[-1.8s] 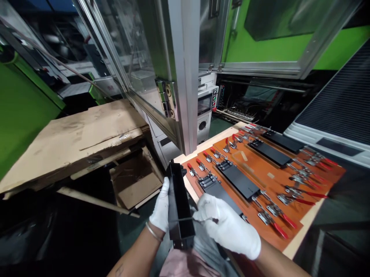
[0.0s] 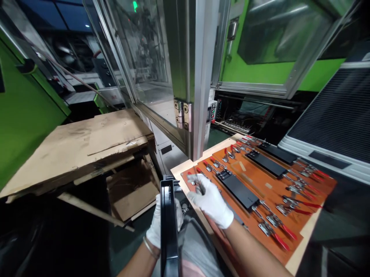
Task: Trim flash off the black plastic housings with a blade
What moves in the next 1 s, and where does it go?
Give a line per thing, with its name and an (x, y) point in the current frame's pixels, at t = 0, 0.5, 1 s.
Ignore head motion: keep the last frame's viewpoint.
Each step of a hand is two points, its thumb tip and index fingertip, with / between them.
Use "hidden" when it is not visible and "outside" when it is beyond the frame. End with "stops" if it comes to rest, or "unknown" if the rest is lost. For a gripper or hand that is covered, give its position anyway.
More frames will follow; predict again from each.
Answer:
black rectangular plastic housing: (169, 229) (174, 230) (178, 221)
thin metal trimming blade: (197, 185) (190, 198) (184, 193)
left hand: (164, 194)/(176, 205) (160, 198)/(177, 203) (172, 191)/(177, 194)
right hand: (191, 190)/(188, 176) (190, 203)/(180, 194) (185, 197)/(181, 195)

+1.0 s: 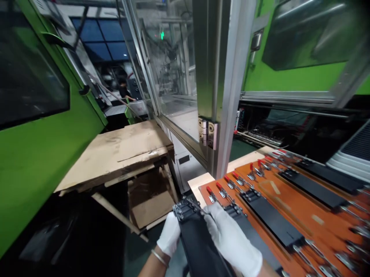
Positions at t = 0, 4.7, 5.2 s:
black rectangular plastic housing: (195, 242) (198, 209) (200, 214)
thin metal trimming blade: (203, 211) (185, 241) (217, 213)
left hand: (190, 206)/(195, 209) (179, 200)/(189, 199) unknown
right hand: (205, 216)/(200, 212) (195, 247)/(187, 242) (223, 221)/(213, 226)

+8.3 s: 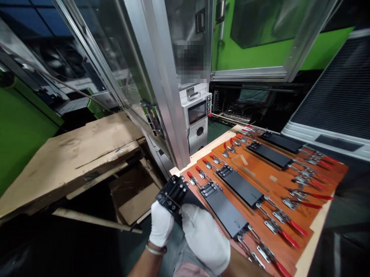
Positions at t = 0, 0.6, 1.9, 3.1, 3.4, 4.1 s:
black rectangular plastic housing: (180, 205) (178, 206) (174, 212) (170, 187) (168, 186) (141, 192)
thin metal trimming blade: (176, 205) (180, 199) (189, 206) (200, 214) (197, 213) (177, 220)
left hand: (173, 196)/(180, 191) (172, 195)/(179, 192) (168, 195)/(172, 190) (175, 207)/(178, 220) (173, 204)/(178, 217) (153, 213)/(160, 219)
right hand: (188, 208)/(182, 215) (189, 203)/(185, 213) (188, 208)/(183, 211) (208, 213)/(200, 216) (204, 214)/(195, 215) (180, 223)/(171, 227)

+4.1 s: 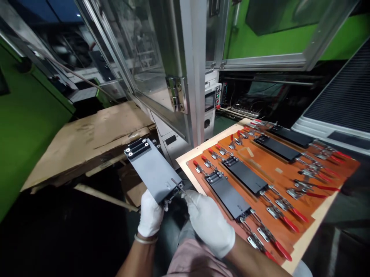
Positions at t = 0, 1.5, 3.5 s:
thin metal trimming blade: (186, 195) (188, 185) (177, 200)
right hand: (190, 198)/(180, 201) (195, 190)/(185, 186) (184, 205)/(175, 210)

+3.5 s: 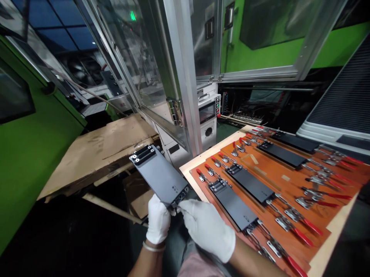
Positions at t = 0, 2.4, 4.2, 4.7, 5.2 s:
thin metal trimming blade: (180, 208) (185, 214) (193, 212) (189, 208) (193, 215)
right hand: (187, 213)/(178, 218) (199, 208)/(191, 215) (209, 209)/(198, 215) (202, 210)/(193, 216) (208, 211)/(198, 218)

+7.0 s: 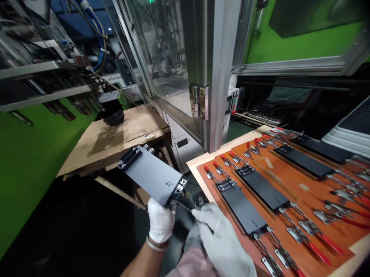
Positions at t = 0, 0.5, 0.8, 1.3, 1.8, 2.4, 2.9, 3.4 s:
black rectangular plastic housing: (153, 175) (157, 176) (161, 176) (161, 177) (161, 175) (160, 176) (158, 176) (164, 180)
thin metal trimming blade: (192, 212) (191, 201) (192, 206) (207, 199) (207, 201) (204, 203) (200, 199) (204, 201)
right hand: (199, 222)/(189, 217) (204, 208)/(193, 210) (204, 213)/(191, 212) (213, 199)/(204, 204) (217, 204)/(206, 205) (211, 205)/(198, 202) (207, 206)/(195, 203) (214, 208)/(204, 210)

